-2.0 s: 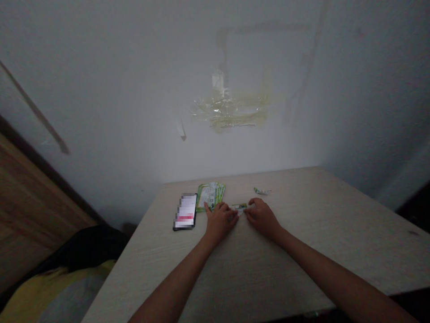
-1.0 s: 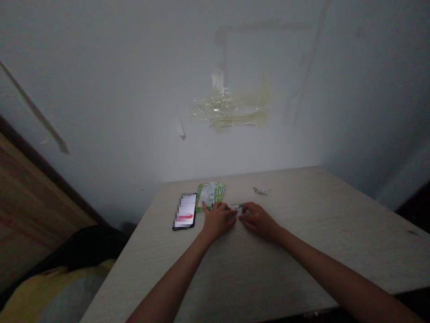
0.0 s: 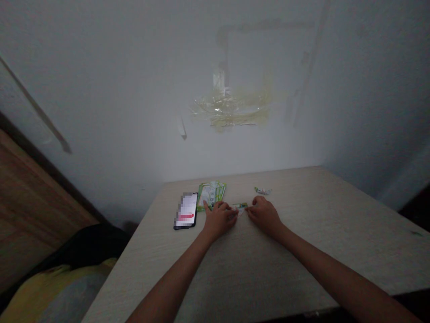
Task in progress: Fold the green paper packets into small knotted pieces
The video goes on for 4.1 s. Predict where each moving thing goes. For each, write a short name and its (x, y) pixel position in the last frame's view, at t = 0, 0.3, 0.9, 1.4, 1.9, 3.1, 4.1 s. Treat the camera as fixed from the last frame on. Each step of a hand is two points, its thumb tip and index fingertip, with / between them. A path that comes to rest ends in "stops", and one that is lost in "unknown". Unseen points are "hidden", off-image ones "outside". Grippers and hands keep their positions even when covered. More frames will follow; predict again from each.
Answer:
right hand: (248, 210)/(248, 211) (250, 208)/(249, 209) (249, 208)/(248, 210) (247, 216)/(245, 218) (246, 222)/(241, 222) (251, 208)/(250, 209) (250, 208)/(248, 210)

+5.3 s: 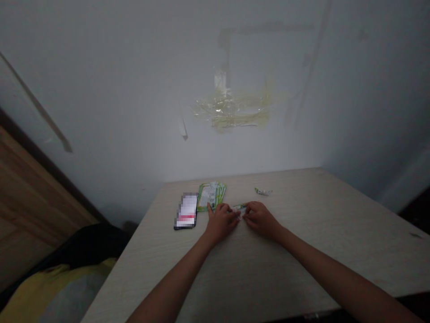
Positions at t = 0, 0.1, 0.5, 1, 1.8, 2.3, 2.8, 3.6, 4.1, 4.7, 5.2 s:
left hand: (239, 220)/(241, 214) (238, 220)/(240, 214) (238, 221)/(241, 214) (238, 221)/(241, 214) (238, 220)/(241, 214) (239, 220)/(241, 214) (238, 221)/(239, 213) (236, 222)/(236, 221) (236, 214)/(233, 216) (233, 215)/(234, 214) (234, 219)/(238, 213)
right hand: (246, 218)/(245, 221) (246, 219)/(245, 222) (245, 222)/(242, 224) (246, 220)/(242, 220) (250, 210)/(249, 210) (251, 208)/(248, 208) (247, 218)/(241, 217) (246, 219)/(239, 218) (243, 222)/(239, 220) (239, 219)/(241, 218) (242, 217)/(240, 214)

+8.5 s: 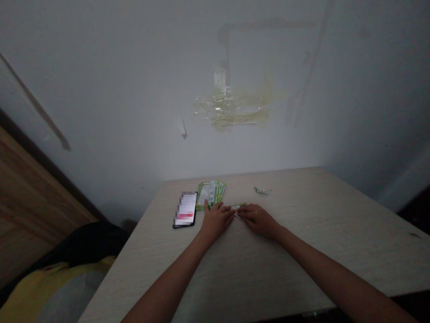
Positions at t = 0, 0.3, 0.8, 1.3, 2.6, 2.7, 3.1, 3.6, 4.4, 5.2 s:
left hand: (233, 217)/(237, 212) (233, 217)/(237, 211) (233, 217)/(237, 212) (234, 219)/(238, 213) (236, 224)/(240, 220) (236, 222)/(239, 220) (236, 224)/(240, 221) stops

